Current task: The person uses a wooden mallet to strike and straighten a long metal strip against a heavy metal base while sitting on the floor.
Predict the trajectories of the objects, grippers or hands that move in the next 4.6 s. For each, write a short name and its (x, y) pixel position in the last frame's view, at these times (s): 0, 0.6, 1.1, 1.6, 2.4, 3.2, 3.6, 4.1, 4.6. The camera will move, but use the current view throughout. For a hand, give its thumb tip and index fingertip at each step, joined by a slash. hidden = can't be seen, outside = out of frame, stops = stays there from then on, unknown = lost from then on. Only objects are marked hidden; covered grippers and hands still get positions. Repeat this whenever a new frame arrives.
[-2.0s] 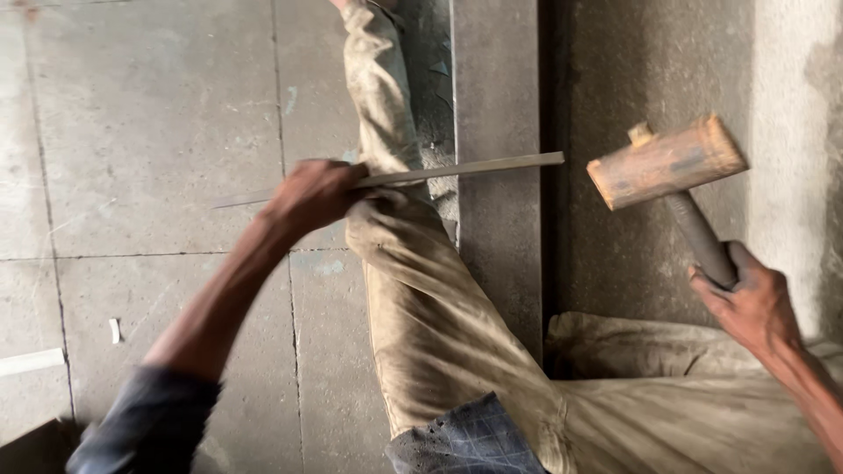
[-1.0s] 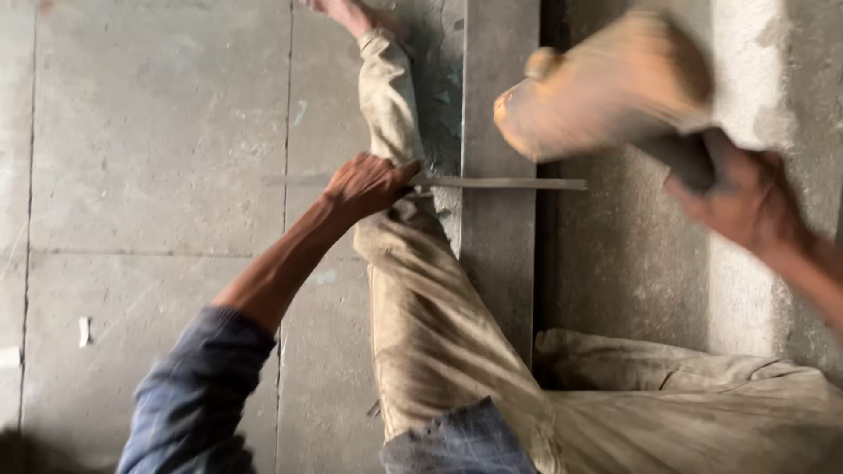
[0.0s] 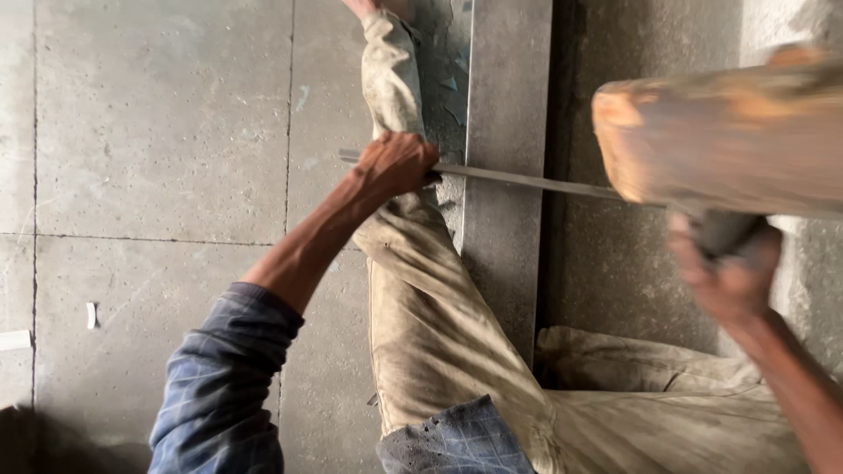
wooden mallet: (731, 165) (594, 125) (643, 156) (693, 157) (623, 139) (674, 211) (666, 227) (701, 205) (795, 164)
long metal strip: (485, 175) (496, 191) (478, 187) (503, 176) (491, 163) (481, 94) (482, 120) (478, 118) (487, 106)
left hand: (439, 172)/(416, 169) (423, 166)/(410, 165) (408, 176)/(403, 164) (453, 167)/(430, 176) (430, 168)/(415, 172) (471, 200)/(444, 196) (520, 172)/(474, 117) (509, 188)/(479, 144) (516, 218)/(488, 129)
right hand: (668, 234)/(683, 234) (674, 173)/(683, 161) (735, 213)/(743, 189) (645, 199)/(664, 199) (693, 155)/(708, 150) (656, 307)/(657, 295) (654, 314)/(655, 300) (670, 311)/(669, 295) (668, 297)/(684, 275)

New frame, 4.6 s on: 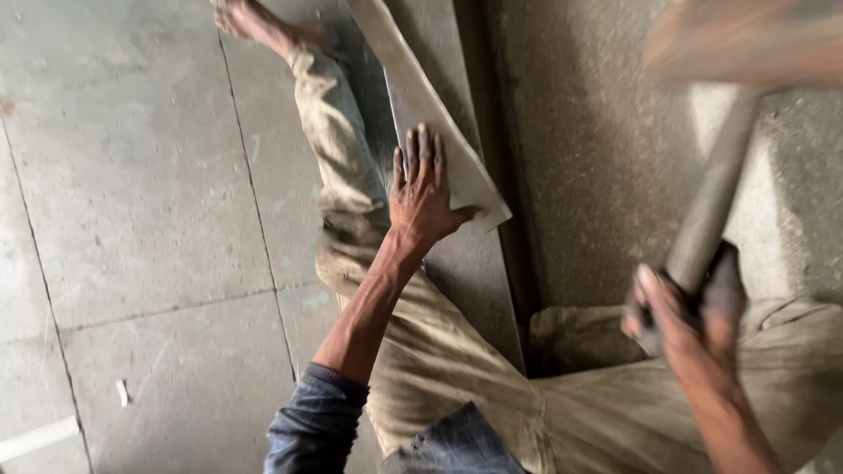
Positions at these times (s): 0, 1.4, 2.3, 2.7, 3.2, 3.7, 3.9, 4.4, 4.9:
wooden mallet: (742, 105) (780, 239) (671, 200) (514, 154) (572, 142) (514, 158) (723, 254) (688, 200) (522, 237)
long metal strip: (424, 108) (446, 103) (447, 98) (444, 83) (447, 88) (462, 119) (475, 148) (456, 123) (396, 115)
left hand: (482, 213)/(433, 130) (465, 213)/(446, 120) (470, 218)/(445, 116) (473, 197)/(449, 93) (472, 221)/(447, 119) (453, 195)/(460, 203) (490, 231)/(462, 219) (474, 197)/(436, 179) (460, 258)/(433, 194)
right hand: (632, 277)/(648, 249) (665, 281)/(665, 281) (589, 288)/(585, 297) (525, 308)/(530, 315) (577, 295)/(586, 294) (536, 302)/(535, 299) (653, 274)/(656, 283) (561, 301)/(564, 303) (531, 353)/(544, 349)

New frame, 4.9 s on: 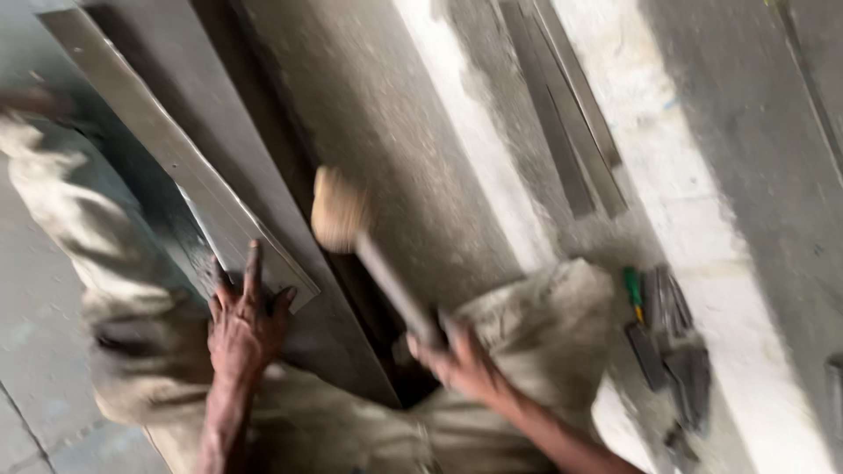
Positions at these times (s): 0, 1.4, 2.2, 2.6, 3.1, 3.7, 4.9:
wooden mallet: (365, 244) (460, 72) (507, 129) (413, 183) (422, 128) (411, 31) (239, 82)
long metal strip: (178, 158) (277, 163) (284, 145) (281, 141) (309, 210) (320, 217) (298, 190)
left hand: (311, 286)/(257, 232) (266, 166)/(250, 171) (259, 138)/(242, 148) (252, 130)/(245, 142) (251, 166)/(230, 169) (269, 165)/(243, 174) (244, 136)/(210, 153)
right hand: (410, 346)/(421, 337) (365, 162)/(363, 188) (413, 253)/(422, 258) (407, 274)/(412, 273) (462, 259)/(469, 256) (396, 121)/(407, 150) (324, 207)/(336, 215)

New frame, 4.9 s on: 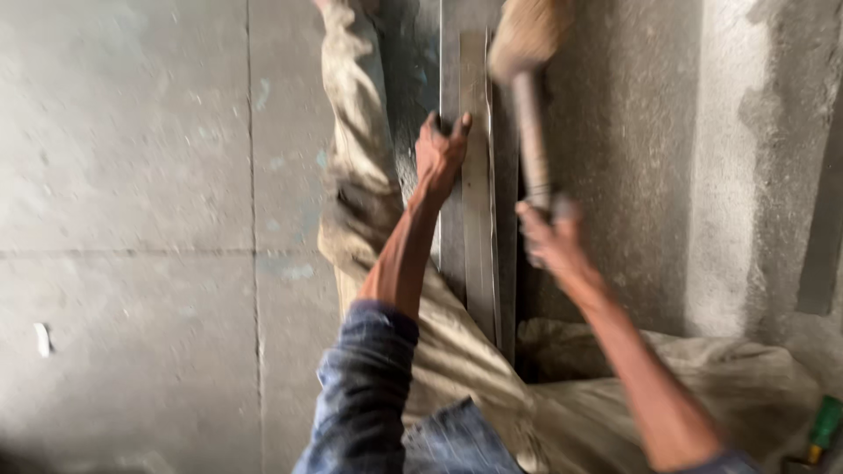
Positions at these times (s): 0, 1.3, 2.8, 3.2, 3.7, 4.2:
wooden mallet: (526, 76) (743, 260) (539, 102) (516, 71) (610, 130) (529, 184)
long metal strip: (478, 178) (502, 203) (514, 223) (514, 232) (466, 191) (486, 166)
left hand: (469, 116)/(428, 116) (430, 107)/(422, 110) (466, 105)/(441, 108) (463, 108)/(441, 106) (381, 104)/(375, 100) (384, 108)/(361, 101)
right hand: (526, 202)/(530, 214) (607, 272)/(606, 276) (572, 229)/(582, 231) (569, 189)/(586, 186) (599, 262)/(606, 267) (562, 275)/(583, 271)

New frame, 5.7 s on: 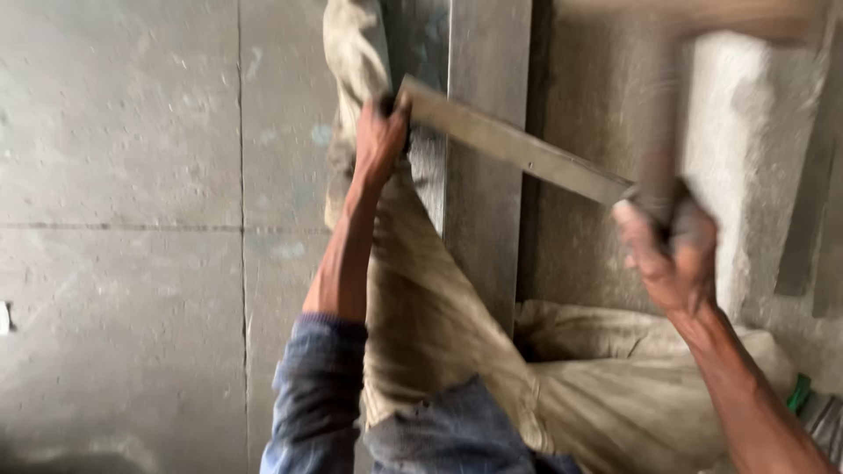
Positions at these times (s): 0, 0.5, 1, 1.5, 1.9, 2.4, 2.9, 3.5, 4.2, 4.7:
wooden mallet: (674, 59) (768, 184) (524, 120) (642, 84) (553, 86) (590, 60) (760, 130) (635, 162) (765, 198) (572, 137)
long metal strip: (527, 154) (543, 174) (550, 179) (521, 198) (529, 200) (514, 189) (422, 151) (447, 151) (464, 155) (473, 147)
left hand: (403, 101)/(407, 111) (431, 90)/(428, 95) (432, 92)/(423, 88) (437, 65)/(432, 72) (443, 67)/(436, 75) (416, 51)/(402, 41) (324, 77)/(338, 84) (345, 88)/(341, 109) (376, 99)/(367, 104) (383, 87)/(382, 93)
right hand: (625, 222)/(632, 236) (613, 217)/(620, 232) (561, 216)/(575, 222) (587, 207)/(588, 212) (562, 172)/(585, 174) (627, 183)/(618, 199) (675, 291)/(678, 279) (573, 265)/(580, 263) (658, 257)/(656, 273) (581, 235)/(588, 253)

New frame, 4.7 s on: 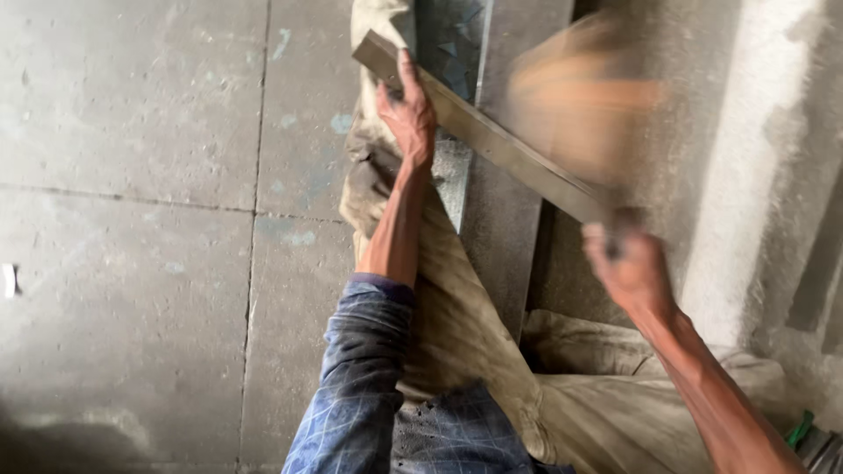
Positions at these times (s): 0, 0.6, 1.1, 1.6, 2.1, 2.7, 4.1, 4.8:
wooden mallet: (590, 132) (699, 214) (819, 305) (676, 222) (583, 196) (799, 331) (602, 240) (590, 226)
long metal strip: (487, 136) (447, 111) (419, 100) (401, 82) (389, 64) (462, 112) (535, 149) (484, 134)
left hand: (406, 63)/(402, 70) (378, 18)/(393, 29) (338, 11)/(352, 19) outside outside/(370, 10) (427, 14)/(391, 23) (534, 163)/(577, 146) (469, 250)/(479, 156)
right hand: (589, 229)/(593, 247) (607, 265)/(617, 252) (728, 269)/(717, 283) (624, 260)/(635, 263) (607, 252)/(627, 264) (689, 282)/(697, 286) (572, 312)/(576, 312) (577, 297)/(580, 306)

